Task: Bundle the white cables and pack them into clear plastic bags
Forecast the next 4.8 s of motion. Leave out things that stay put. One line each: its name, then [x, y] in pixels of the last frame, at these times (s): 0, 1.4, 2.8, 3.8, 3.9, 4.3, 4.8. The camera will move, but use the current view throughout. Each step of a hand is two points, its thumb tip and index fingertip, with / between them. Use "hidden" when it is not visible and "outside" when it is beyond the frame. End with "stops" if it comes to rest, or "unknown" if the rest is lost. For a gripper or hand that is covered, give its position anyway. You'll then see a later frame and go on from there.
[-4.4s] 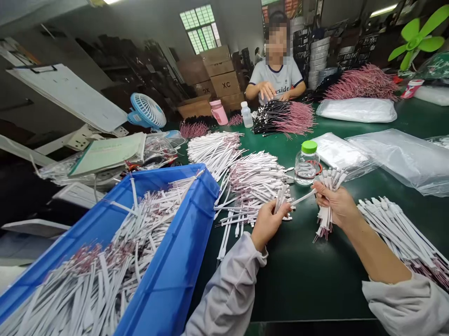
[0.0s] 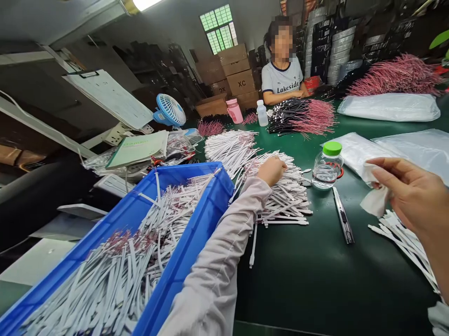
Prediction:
clear bottle with green lid: [327, 166] [405, 188] [331, 202] stops
white wiping tissue: [375, 193] hidden [357, 207] [311, 314] [310, 291] [309, 284] [310, 302]
single white cable: hidden [307, 305] [315, 297] [312, 291] stops
left hand: [283, 169]/[286, 170] outside outside outside outside outside outside
right hand: [368, 170]/[368, 163] [427, 167]/[401, 173] [353, 201]/[354, 183] [318, 314]/[316, 320] [318, 305]/[316, 307] [318, 302]/[316, 306] [318, 308]/[317, 312]

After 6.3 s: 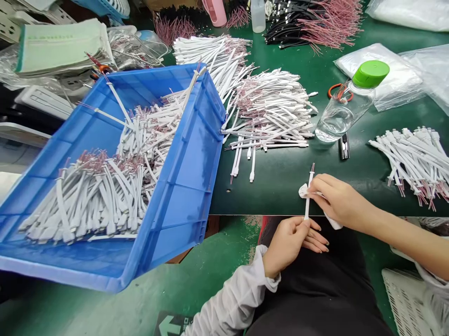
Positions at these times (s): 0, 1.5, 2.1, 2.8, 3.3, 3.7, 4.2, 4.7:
clear bottle with green lid: [349, 104] [349, 104] [349, 104] [349, 104] [349, 104] [349, 104] [399, 65] [365, 98]
white wiping tissue: [304, 191] [312, 188] [311, 208] [312, 207] [358, 161] [376, 95] [409, 106] [429, 69]
single white cable: [309, 193] [314, 194] [317, 192] [317, 192] [311, 192] [304, 196] [301, 197] [300, 196]
right hand: [313, 198]/[313, 205] [318, 193]/[315, 191] [318, 209]/[319, 213] [319, 208]/[319, 211] [347, 145]/[347, 141] [360, 64]/[369, 56] [427, 66]/[422, 62] [364, 88]/[402, 52]

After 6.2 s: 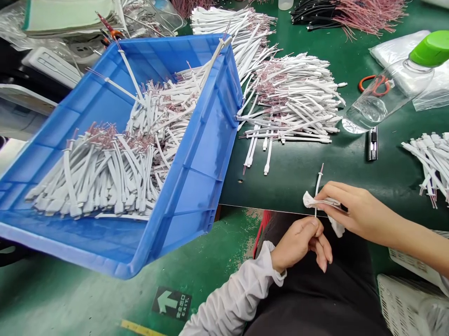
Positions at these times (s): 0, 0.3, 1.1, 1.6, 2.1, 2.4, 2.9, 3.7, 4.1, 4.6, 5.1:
white wiping tissue: [310, 200] [313, 194] [318, 197] [319, 199] [324, 195] [330, 196] [320, 203] [314, 209] [316, 202] [445, 73] [396, 106]
single white cable: [317, 190] [320, 193] [327, 195] [327, 193] [329, 199] [333, 199] [330, 194] [329, 195] [330, 196] [348, 164] [338, 151]
left hand: [318, 218]/[318, 234] [318, 217]/[319, 234] [322, 218]/[323, 233] [322, 217]/[322, 232] [327, 219]/[337, 228] [325, 218]/[339, 226] [319, 221]/[318, 228] [318, 217]/[325, 231] [314, 216]/[321, 231] [331, 176]/[331, 189] [298, 116]/[301, 116]
right hand: [320, 206]/[318, 207] [320, 204]/[320, 207] [329, 205]/[328, 209] [332, 205]/[334, 213] [331, 204]/[327, 195] [337, 204]/[339, 210] [332, 208]/[333, 210] [327, 207]/[328, 211] [327, 206]/[332, 214] outside [345, 127]/[337, 114]

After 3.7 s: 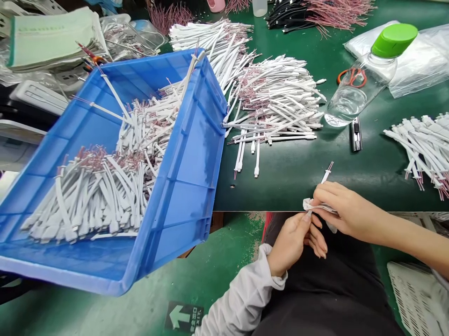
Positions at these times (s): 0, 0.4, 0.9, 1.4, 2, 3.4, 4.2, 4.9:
white wiping tissue: [310, 204] [312, 197] [418, 55] [382, 94] stops
single white cable: [319, 189] [320, 191] [329, 158] [324, 146] [331, 132] [293, 147] [305, 117] hidden
left hand: [310, 213]/[319, 226] [307, 212]/[315, 226] [313, 171]/[317, 183] [279, 116]/[284, 116] [288, 113]/[292, 112] [283, 128]/[279, 101] unknown
right hand: [318, 202]/[320, 206] [318, 200]/[323, 208] outside [326, 121]/[319, 110] [330, 110]/[323, 107] [295, 153]/[292, 134] [304, 121]/[307, 118] unknown

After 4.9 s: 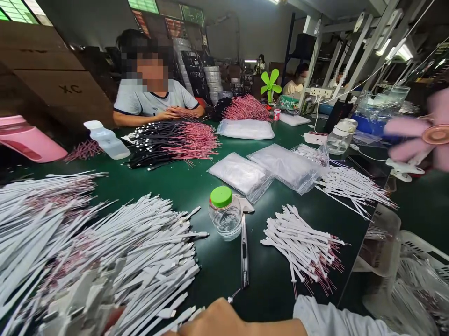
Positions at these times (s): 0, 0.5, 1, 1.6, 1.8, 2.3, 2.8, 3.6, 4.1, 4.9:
small bunch of white cables: hidden [200, 290] [195, 301] [200, 290] [199, 296] [196, 310] [198, 301] [190, 310] [204, 278] [249, 263]

